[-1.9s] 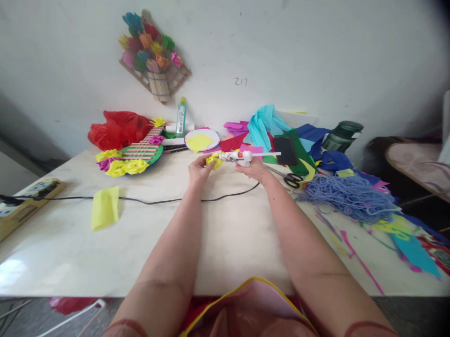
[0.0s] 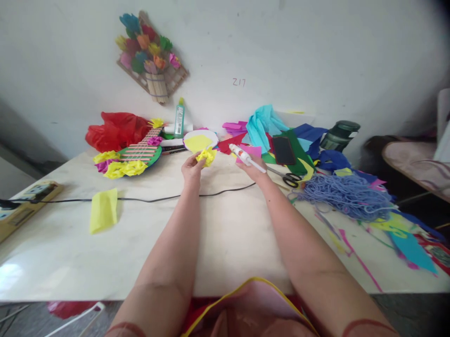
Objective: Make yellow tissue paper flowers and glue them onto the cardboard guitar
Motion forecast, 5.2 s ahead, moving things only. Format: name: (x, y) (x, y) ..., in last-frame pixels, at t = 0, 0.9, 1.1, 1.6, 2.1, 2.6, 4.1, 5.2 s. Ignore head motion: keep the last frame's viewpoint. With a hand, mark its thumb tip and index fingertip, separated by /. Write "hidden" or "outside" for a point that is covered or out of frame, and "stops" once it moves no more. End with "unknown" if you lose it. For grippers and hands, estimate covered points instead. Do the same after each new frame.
yellow tissue paper flower: (207, 156) (212, 157) (214, 158) (221, 163) (222, 166) stops
white hot glue gun: (243, 156) (236, 175) stops
thin wooden stick: hidden (248, 169) (252, 172) (252, 153) (255, 157) stops
left hand: (207, 157)/(201, 153) (212, 159)/(208, 153) (214, 161)/(210, 154) (218, 166)/(215, 157) (220, 169)/(218, 159) stops
right hand: (237, 164)/(241, 159) (245, 170)/(249, 168) (255, 178)/(254, 174) (253, 155)/(250, 156) (246, 156)/(247, 158) stops

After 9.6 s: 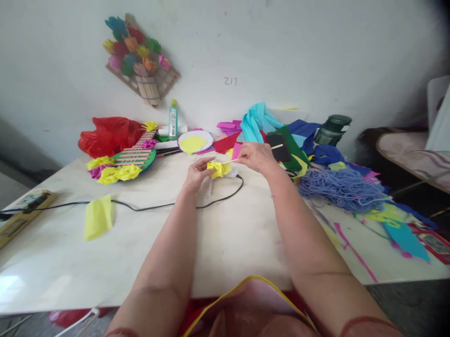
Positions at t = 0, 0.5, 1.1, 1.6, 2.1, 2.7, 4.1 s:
yellow tissue paper flower: (219, 169) (219, 169) (217, 168) (216, 164) (219, 166) (220, 167) (208, 161)
thin wooden stick: (252, 154) (253, 155) (256, 154) (238, 152) (233, 151) (231, 152) (243, 167)
left hand: (217, 171)/(215, 159) (217, 171)/(215, 159) (215, 169)/(213, 158) (211, 166)/(208, 153) (217, 171)/(217, 157) (219, 172)/(217, 155) (207, 165)/(202, 151)
right hand: (237, 158)/(239, 160) (238, 159)/(240, 160) (242, 156)/(245, 158) (227, 157)/(233, 164) (227, 158)/(228, 162) (225, 157)/(225, 160) (234, 163)/(235, 163)

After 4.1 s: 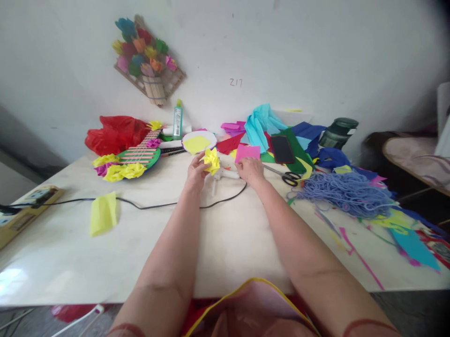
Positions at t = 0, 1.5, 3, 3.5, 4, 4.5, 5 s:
yellow tissue paper flower: (212, 161) (216, 165) (225, 171) (225, 173) (222, 175) (218, 179) (217, 179)
left hand: (211, 165)/(206, 151) (216, 169)/(214, 155) (221, 175)/(224, 163) (222, 177)/(225, 166) (217, 169)/(222, 166) (219, 169)/(220, 171) (217, 170)/(220, 170)
right hand: (237, 164)/(239, 164) (251, 175)/(249, 168) (235, 161)/(228, 158) (234, 165)/(227, 162) (231, 167)/(224, 165) (228, 169)/(218, 167) (226, 171)/(219, 167)

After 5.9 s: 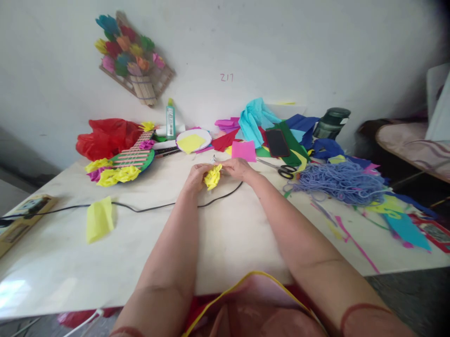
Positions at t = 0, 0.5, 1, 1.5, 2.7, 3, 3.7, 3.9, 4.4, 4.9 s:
right hand: (223, 168)/(213, 164) (223, 166)/(215, 166) (222, 167)/(215, 167) (220, 166)/(215, 168) (222, 164)/(221, 169) (222, 164)/(220, 169) (222, 164)/(217, 166) stops

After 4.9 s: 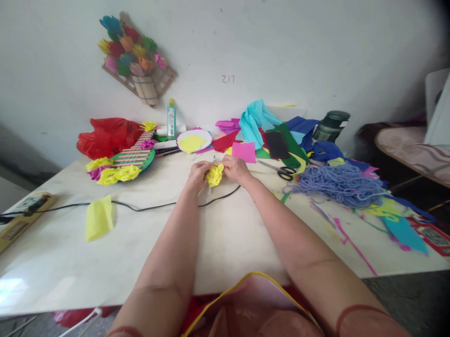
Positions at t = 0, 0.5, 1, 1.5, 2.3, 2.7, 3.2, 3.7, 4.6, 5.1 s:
right hand: (223, 166)/(214, 165) (223, 167)/(215, 167) (222, 165)/(215, 167) (222, 166)/(216, 168) (219, 168)/(216, 168) (222, 168)/(217, 172) (221, 169)/(218, 171) (223, 169)/(218, 173) (222, 169)/(221, 173) (224, 165)/(226, 171)

